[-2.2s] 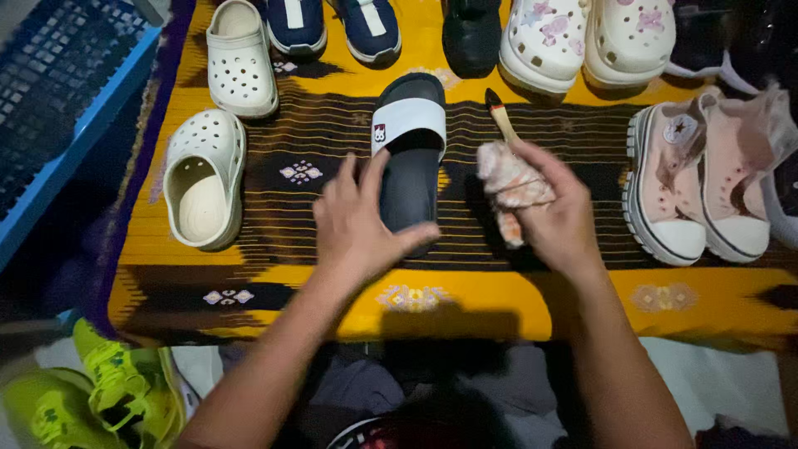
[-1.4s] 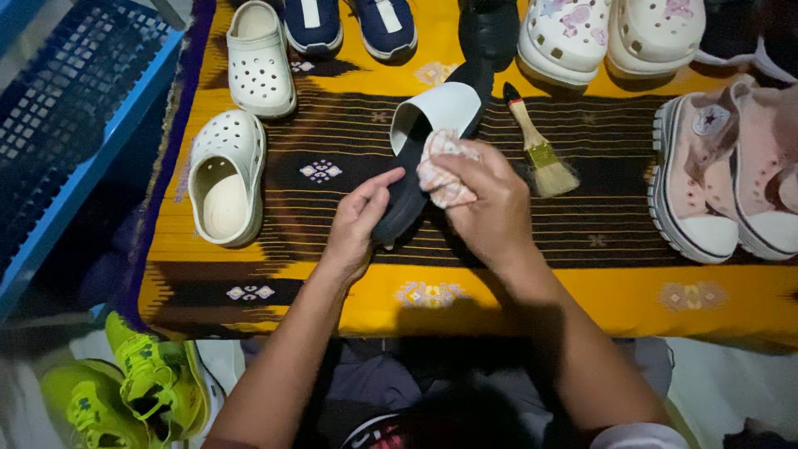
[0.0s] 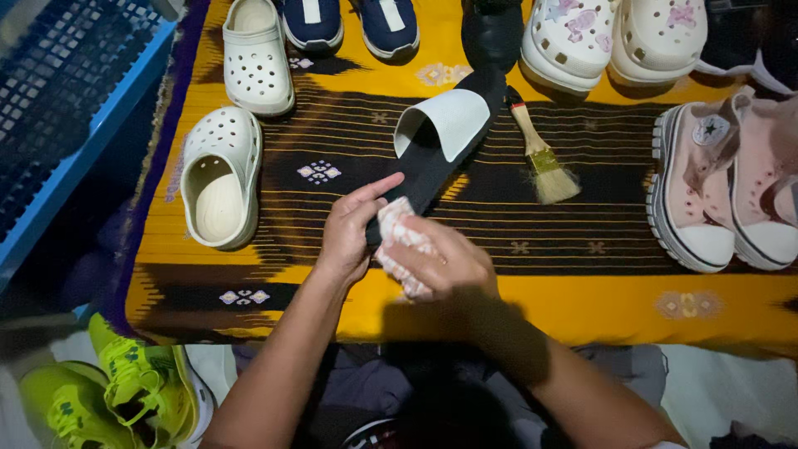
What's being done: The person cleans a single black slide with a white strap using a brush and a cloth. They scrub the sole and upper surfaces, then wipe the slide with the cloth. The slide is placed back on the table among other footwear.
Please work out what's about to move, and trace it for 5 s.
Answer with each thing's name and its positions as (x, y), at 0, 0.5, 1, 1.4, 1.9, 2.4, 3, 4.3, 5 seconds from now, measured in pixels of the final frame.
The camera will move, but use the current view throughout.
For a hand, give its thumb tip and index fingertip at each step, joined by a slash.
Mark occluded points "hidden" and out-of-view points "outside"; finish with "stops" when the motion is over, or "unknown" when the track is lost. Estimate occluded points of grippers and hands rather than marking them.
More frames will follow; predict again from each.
black slide with white strap: (434, 156) (433, 158) (427, 154) (416, 158) (431, 167) (407, 171) (381, 164) (377, 164) (384, 164)
white and orange checked cloth: (404, 246) (449, 190) (471, 183) (449, 242) (507, 207) (514, 205) (496, 191) (445, 190) (512, 182)
left hand: (386, 203)/(405, 178) (386, 204)/(403, 179) (413, 237)/(395, 181) (412, 224)/(415, 194) (438, 236)/(461, 173) (382, 177)/(416, 162) (385, 171)/(386, 154) (366, 171)/(369, 153) (368, 171)/(376, 153)
right hand: (395, 288)/(392, 250) (443, 209)/(436, 180) (463, 200)/(465, 170) (450, 284)/(454, 234) (515, 190)/(500, 170) (510, 174)/(504, 162) (484, 189)/(495, 170) (441, 211)/(440, 183) (510, 168)/(519, 151)

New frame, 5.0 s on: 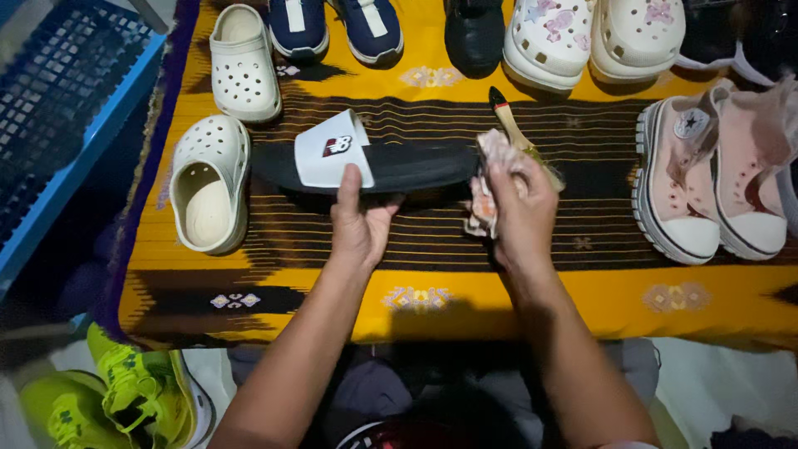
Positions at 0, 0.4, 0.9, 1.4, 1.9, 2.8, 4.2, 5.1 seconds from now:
black slide with white strap: (370, 165) (379, 166) (384, 152) (387, 150) (388, 146) (378, 133) (378, 134) (334, 130)
white and orange checked cloth: (494, 178) (485, 158) (458, 147) (386, 212) (389, 204) (439, 193) (427, 226) (417, 235)
left hand: (354, 171)/(363, 154) (310, 187)/(353, 157) (339, 167)/(341, 150) (339, 162)/(349, 146) (342, 166)/(345, 150) (348, 194)/(333, 137) (335, 153)/(392, 135) (357, 164)/(323, 135)
right hand: (491, 165)/(500, 149) (477, 138)/(489, 122) (460, 164)/(461, 124) (386, 235)/(376, 195) (388, 222)/(383, 183) (427, 215)/(427, 181) (409, 240)/(415, 208) (413, 256)/(401, 221)

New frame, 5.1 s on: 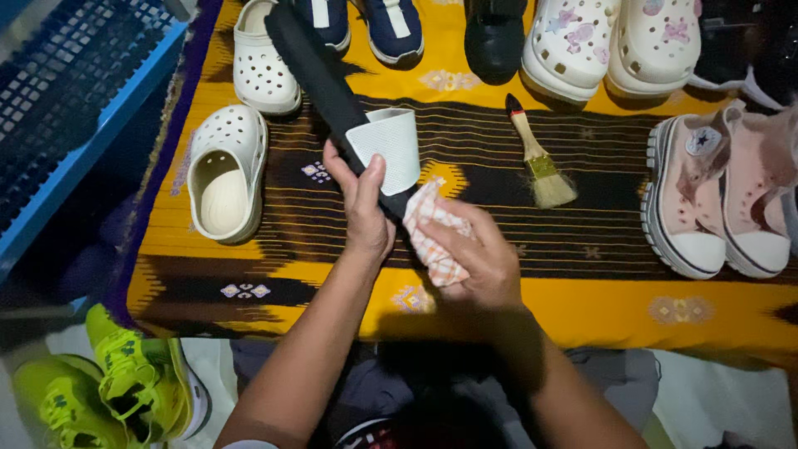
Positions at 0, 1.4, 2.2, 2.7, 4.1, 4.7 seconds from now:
black slide with white strap: (355, 125) (438, 163) (433, 155) stops
white and orange checked cloth: (435, 233) (515, 130) (478, 165) (466, 180) (433, 202) (462, 190)
left hand: (377, 160)/(343, 129) (408, 223)/(407, 171) (402, 214)/(403, 165) (403, 214)/(403, 167) (409, 214)/(417, 159) (410, 216)/(419, 160)
right hand: (430, 254)/(421, 218) (514, 112)/(530, 90) (455, 183)/(464, 153) (450, 191)/(456, 161) (428, 207)/(429, 178) (453, 184)/(460, 163)

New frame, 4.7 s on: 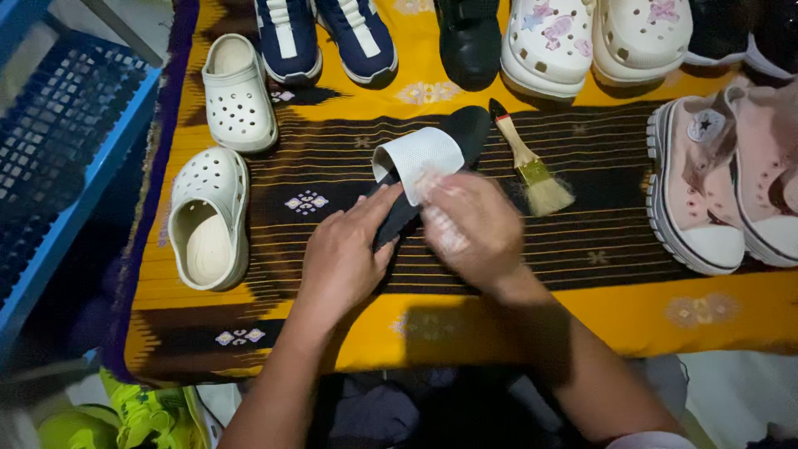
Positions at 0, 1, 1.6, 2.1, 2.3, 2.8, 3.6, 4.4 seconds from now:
black slide with white strap: (409, 175) (401, 168) (401, 159) (389, 167) (386, 165) (385, 153) (385, 152) (384, 140)
white and orange checked cloth: (440, 212) (419, 218) (428, 223) (449, 133) (410, 194) (404, 208) (435, 161) (452, 150)
left hand: (393, 241)/(395, 184) (397, 241)/(388, 180) (420, 156)/(414, 155) (369, 138)/(387, 127) (372, 138)/(392, 128) (364, 134)/(384, 119) (376, 137)/(399, 135) (352, 132)/(392, 108)
right hand: (432, 206)/(434, 186) (408, 226)/(404, 196) (414, 222)/(413, 195) (442, 141)/(448, 108) (400, 196)/(394, 168) (397, 207)/(389, 182) (421, 167)/(424, 138) (438, 156)/(444, 124)

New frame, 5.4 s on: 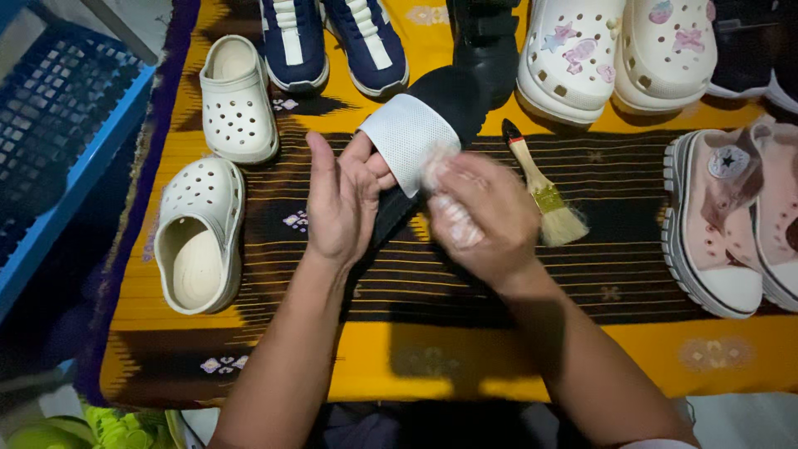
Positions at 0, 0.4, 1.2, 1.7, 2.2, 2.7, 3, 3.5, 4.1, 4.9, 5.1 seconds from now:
black slide with white strap: (401, 152) (396, 138) (406, 138) (405, 142) (403, 139) (397, 134) (405, 137) stops
white and orange checked cloth: (451, 203) (447, 201) (428, 219) (452, 200) (421, 223) (424, 221) (483, 169) (478, 176) (484, 170) (432, 211) (435, 216)
left hand: (307, 133)/(402, 108) (315, 152)/(389, 106) (305, 143)/(400, 108) (292, 145)/(392, 106) (281, 148)/(391, 107) (271, 153)/(385, 102) (292, 154)/(390, 104) (293, 154)/(394, 106) (306, 161)/(406, 116) (303, 154)/(403, 111) (302, 154)/(402, 112)
right hand: (435, 197)/(439, 172) (438, 201)/(443, 174) (418, 218)/(418, 189) (442, 203)/(447, 170) (410, 225)/(409, 198) (415, 223)/(415, 195) (463, 173)/(476, 142) (458, 181)/(471, 150) (465, 172)/(479, 140) (419, 214)/(419, 182) (423, 210)/(426, 182)

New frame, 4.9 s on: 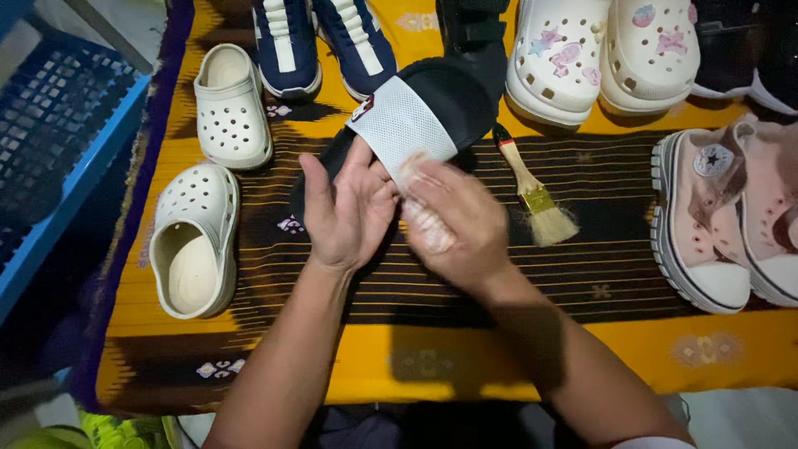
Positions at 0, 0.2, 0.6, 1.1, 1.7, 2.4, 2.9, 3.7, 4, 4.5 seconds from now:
black slide with white strap: (397, 137) (396, 137) (392, 134) (393, 135) (393, 137) (388, 145) (384, 141) (378, 142) (377, 145) (382, 148)
white and orange checked cloth: (425, 210) (428, 215) (410, 222) (419, 210) (420, 218) (445, 184) (451, 177) (407, 222) (424, 200) (427, 203)
left hand: (296, 154)/(396, 111) (295, 154)/(395, 112) (303, 161)/(397, 116) (296, 160)/(394, 114) (295, 159)/(391, 110) (305, 162)/(387, 110) (303, 162)/(387, 108) (298, 157)/(386, 108) (312, 160)/(395, 114) (320, 160)/(403, 120)
right hand: (413, 213)/(412, 181) (416, 209)/(418, 180) (403, 222)/(402, 197) (407, 218)/(407, 190) (410, 219)/(412, 182) (425, 195)/(439, 157) (430, 189)/(450, 146) (398, 228)/(398, 188) (408, 209)/(414, 170) (409, 208)/(418, 174)

